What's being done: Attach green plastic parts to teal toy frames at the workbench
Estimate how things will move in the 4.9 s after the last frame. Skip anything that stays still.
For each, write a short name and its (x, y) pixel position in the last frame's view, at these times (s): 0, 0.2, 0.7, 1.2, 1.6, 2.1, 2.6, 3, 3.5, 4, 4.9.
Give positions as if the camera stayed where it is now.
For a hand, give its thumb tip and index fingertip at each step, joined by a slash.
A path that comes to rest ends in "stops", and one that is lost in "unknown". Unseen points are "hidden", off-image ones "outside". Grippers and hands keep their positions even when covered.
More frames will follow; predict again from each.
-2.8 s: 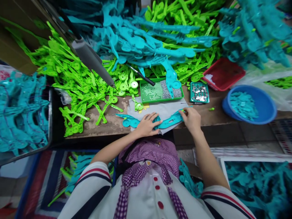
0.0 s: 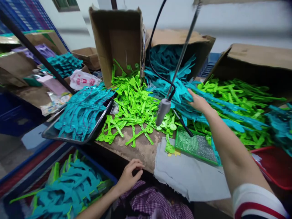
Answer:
teal toy frame: (180, 90) (194, 85) (204, 115) (274, 143) (195, 170) (188, 150) (182, 162) (183, 163) (199, 170) stops
teal toy frame: hidden (193, 88) (200, 118) (262, 158) (186, 176) (176, 163) (174, 167) (176, 169) (181, 170) stops
left hand: (142, 171)/(144, 169) (145, 169)/(147, 168) (169, 135)/(169, 132) (189, 134)/(183, 128) (152, 152)/(150, 149) (146, 152)/(142, 150) (155, 152)/(157, 147) (156, 154)/(158, 151) (244, 179)/(251, 186) (235, 154)/(238, 155) unknown
right hand: (186, 102)/(187, 93) (202, 96)/(204, 100) (221, 150)/(215, 140) (276, 207)/(284, 187) (241, 218)/(229, 207) (232, 176)/(230, 177) (229, 194)/(218, 183) (244, 163)/(238, 160) (228, 164)/(222, 163) (253, 184)/(249, 177) (228, 179)/(224, 174)

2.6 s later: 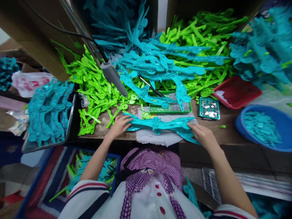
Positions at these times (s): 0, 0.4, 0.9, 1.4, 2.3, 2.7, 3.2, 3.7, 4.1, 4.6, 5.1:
teal toy frame: (156, 122) (157, 122) (163, 122) (163, 122) (163, 122) (157, 121) stops
small green plastic peg: hidden hidden hidden hidden hidden (152, 124) (153, 124) (154, 122) (155, 121) (155, 121) (155, 117)
left hand: (131, 124)/(133, 119) (131, 125)/(133, 122) (197, 114)/(202, 117) (200, 97)/(203, 97) unknown
right hand: (192, 130)/(186, 126) (204, 102)/(202, 101) (195, 108)/(192, 109) (208, 115)/(207, 111) (191, 119)/(189, 117) (187, 117)/(185, 115) (188, 116)/(187, 114) (185, 117)/(184, 116) (182, 117)/(181, 117) (183, 117)/(182, 117) (153, 122)/(152, 118)

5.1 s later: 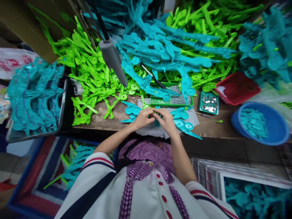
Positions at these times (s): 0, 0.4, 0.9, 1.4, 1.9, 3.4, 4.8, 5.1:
small green plastic peg: (157, 109) (158, 106) (171, 114) hidden hidden hidden hidden hidden
left hand: (155, 116)/(151, 117) (160, 109)/(161, 106) (171, 118)/(175, 120) (173, 119)/(175, 121) (170, 118)/(178, 120) (134, 114)/(132, 107) (132, 118)/(133, 114) (133, 125)/(131, 118)
right hand: (156, 114)/(154, 110) (180, 96)/(179, 97) (195, 129)/(197, 133) (190, 129)/(194, 133) (192, 130)/(192, 126) (128, 105)/(130, 106) (152, 117)/(155, 116) (134, 116)/(139, 118)

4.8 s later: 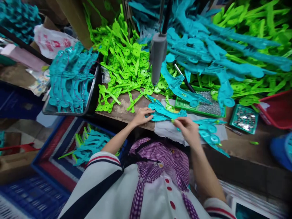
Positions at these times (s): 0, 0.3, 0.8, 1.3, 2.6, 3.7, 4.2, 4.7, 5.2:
teal toy frame: (182, 115) (182, 115) (182, 115) (182, 115) (178, 118) outside outside outside outside
teal toy frame: (183, 125) (182, 124) (181, 126) (181, 126) (174, 125) outside outside outside outside
left hand: (153, 117)/(154, 114) (152, 124)/(152, 117) (152, 123)/(150, 120) (152, 124)/(150, 121) (167, 126)/(175, 116) (161, 121)/(163, 118) stops
right hand: (180, 121)/(181, 121) (159, 117)/(161, 119) (152, 116)/(155, 119) (152, 118)/(154, 120) (201, 138)/(203, 129) outside unknown

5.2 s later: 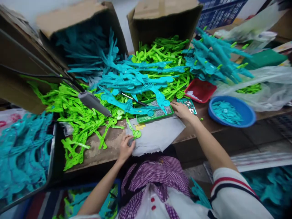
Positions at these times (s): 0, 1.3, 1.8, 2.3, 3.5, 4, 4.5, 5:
teal toy frame: (128, 106) (128, 106) (128, 106) (128, 106) (135, 118) (156, 145) (144, 141) (141, 142)
small green plastic pegs: hidden hidden hidden (173, 118) (180, 107) (175, 126) (154, 132) (162, 136)
left hand: (134, 140)/(134, 137) (134, 142)/(135, 140) (120, 154)/(122, 152) (135, 124)/(136, 120) (134, 122)/(136, 119) (156, 152)/(159, 150) (151, 144)/(149, 135) (143, 151)/(143, 149)
right hand: (174, 110)/(169, 104) (172, 108)/(171, 106) (173, 108)/(172, 107) (170, 118)/(171, 117) (176, 106)/(178, 103) (173, 129)/(176, 124) (151, 133)/(153, 129) (158, 139)/(161, 136)

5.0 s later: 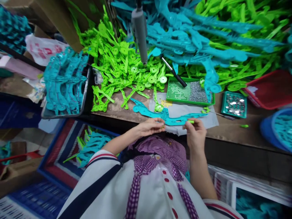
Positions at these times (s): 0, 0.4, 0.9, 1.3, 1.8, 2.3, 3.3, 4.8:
teal toy frame: (165, 117) (169, 119) (168, 117) (167, 117) (159, 117) (158, 120) (163, 118) (166, 118)
small green plastic pegs: (191, 122) (203, 118) (198, 117) (194, 115) hidden hidden hidden hidden
left hand: (165, 126)/(164, 125) (172, 113)/(177, 113) (176, 115)/(177, 116) (176, 115)/(177, 117) (157, 120)/(159, 117) (135, 109)/(132, 101) (139, 114)/(135, 107) (141, 116)/(136, 109)
right hand: (186, 122)/(188, 121) (199, 117)/(198, 115) (197, 115)/(195, 115) (192, 115)/(190, 115) (161, 123)/(161, 118) (134, 97)/(135, 96) (137, 105)/(138, 104) (137, 108)/(137, 108)

